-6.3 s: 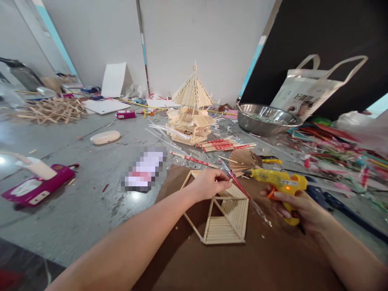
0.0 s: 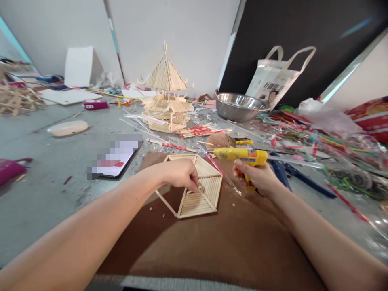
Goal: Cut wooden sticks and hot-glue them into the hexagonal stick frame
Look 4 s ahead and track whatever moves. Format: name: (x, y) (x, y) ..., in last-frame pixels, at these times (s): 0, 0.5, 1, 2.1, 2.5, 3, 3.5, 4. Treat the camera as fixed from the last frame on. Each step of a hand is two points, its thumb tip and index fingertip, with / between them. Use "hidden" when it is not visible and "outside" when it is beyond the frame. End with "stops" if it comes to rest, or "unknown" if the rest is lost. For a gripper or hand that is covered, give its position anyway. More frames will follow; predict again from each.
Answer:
yellow hot glue gun: (244, 157) (244, 157) (244, 157) (244, 157) (244, 158) (244, 158) (254, 149) (245, 153)
short wooden stick: (199, 188) (199, 188) (198, 188) (198, 189) (199, 189) (199, 189) (191, 173) (192, 166)
left hand: (197, 191)/(198, 192) (197, 192)/(195, 190) (196, 193)/(195, 191) (196, 193)/(194, 193) (196, 193)/(195, 192) (196, 191)/(194, 192) (205, 167)/(201, 168) (205, 156)/(201, 157)
right hand: (234, 161)/(236, 171) (234, 162)/(237, 172) (233, 161)/(236, 171) (233, 162)/(236, 172) (233, 162)/(236, 172) (233, 162)/(235, 171) (244, 151)/(243, 154) (239, 159)/(241, 157)

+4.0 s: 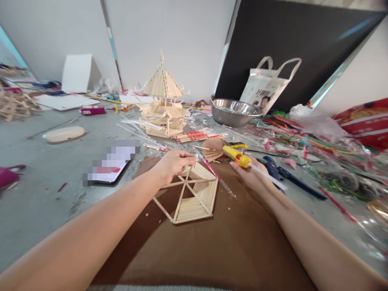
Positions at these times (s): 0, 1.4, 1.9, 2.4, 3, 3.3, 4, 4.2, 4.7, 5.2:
yellow hot glue gun: (238, 158) (227, 167) (226, 162) stops
short wooden stick: (189, 171) (204, 159) (210, 164) (214, 169) (213, 176) stops
left hand: (200, 160)/(197, 162) (207, 162)/(205, 164) (215, 166)/(210, 167) (219, 173)/(215, 174) (216, 179)/(215, 180) (211, 180)/(212, 179) (208, 181)/(209, 180) (208, 181)/(208, 181) (205, 180)/(206, 179) (206, 178)/(207, 177)
right hand: (233, 163)/(236, 161) (235, 168)/(229, 161) (214, 177)/(211, 175) (214, 178)/(211, 178) (216, 181)/(215, 181) (216, 181)/(215, 181) (214, 182)/(213, 181) (214, 182)/(213, 181) (214, 180)/(213, 179) (214, 177)/(213, 178)

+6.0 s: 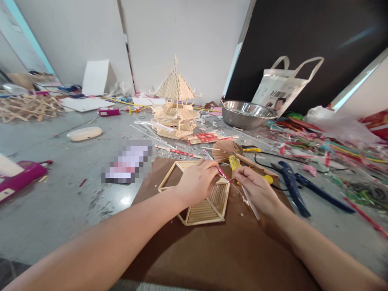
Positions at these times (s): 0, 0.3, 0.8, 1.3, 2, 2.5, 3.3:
left hand: (217, 177)/(218, 178) (216, 177)/(216, 179) (214, 172)/(214, 174) (211, 166)/(211, 169) (219, 180)/(220, 179) stops
right hand: (235, 173)/(235, 181) (239, 170)/(245, 185) (233, 177)/(230, 179) (235, 178)/(233, 182) (229, 181)/(225, 180) (229, 182)/(223, 178) (229, 182)/(228, 183)

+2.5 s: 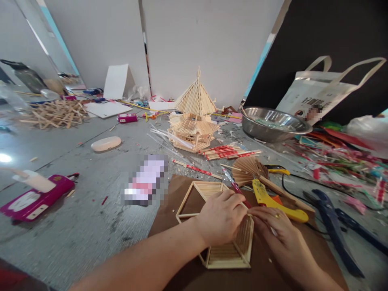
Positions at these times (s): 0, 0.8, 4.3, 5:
dark blue cutting shears: (336, 220) (336, 220) (305, 212) (261, 215)
short wooden stick: (247, 210) (250, 213) (237, 189) (244, 202)
left hand: (244, 219)/(242, 213) (244, 219)/(245, 216) (243, 189)/(239, 193) (248, 203)/(249, 205)
right hand: (255, 220)/(247, 213) (255, 221)/(254, 221) (285, 218)/(283, 199) (268, 228)/(262, 204)

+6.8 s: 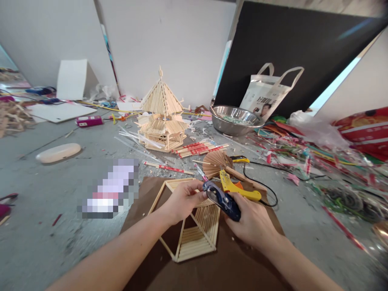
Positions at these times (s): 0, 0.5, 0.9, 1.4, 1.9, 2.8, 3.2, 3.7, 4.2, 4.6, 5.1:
dark blue cutting shears: (225, 201) (225, 201) (244, 184) (269, 173) (265, 174) (260, 178) (258, 178) (242, 189) (227, 204) stops
short wooden stick: (205, 192) (205, 192) (202, 203) (198, 216) (195, 220) (195, 221) (195, 221) (194, 201) (210, 203) (213, 206) (213, 206)
left hand: (215, 193)/(215, 196) (214, 193)/(213, 196) (209, 197)/(208, 202) (196, 217)/(196, 217) (192, 224)/(191, 224) (190, 222)/(188, 224) (191, 223)/(188, 225) (203, 204)/(202, 206) (211, 203)/(211, 205) (213, 204)/(215, 208) (213, 206)/(214, 209)
right hand: (230, 211)/(225, 200) (229, 211)/(226, 203) (241, 193)/(245, 184) (260, 180)/(270, 172) (256, 181)/(266, 173) (254, 184)/(261, 173) (253, 184)/(259, 174) (242, 197)/(238, 180) (231, 211)/(224, 191) (228, 213)/(225, 196) (229, 213)/(227, 198)

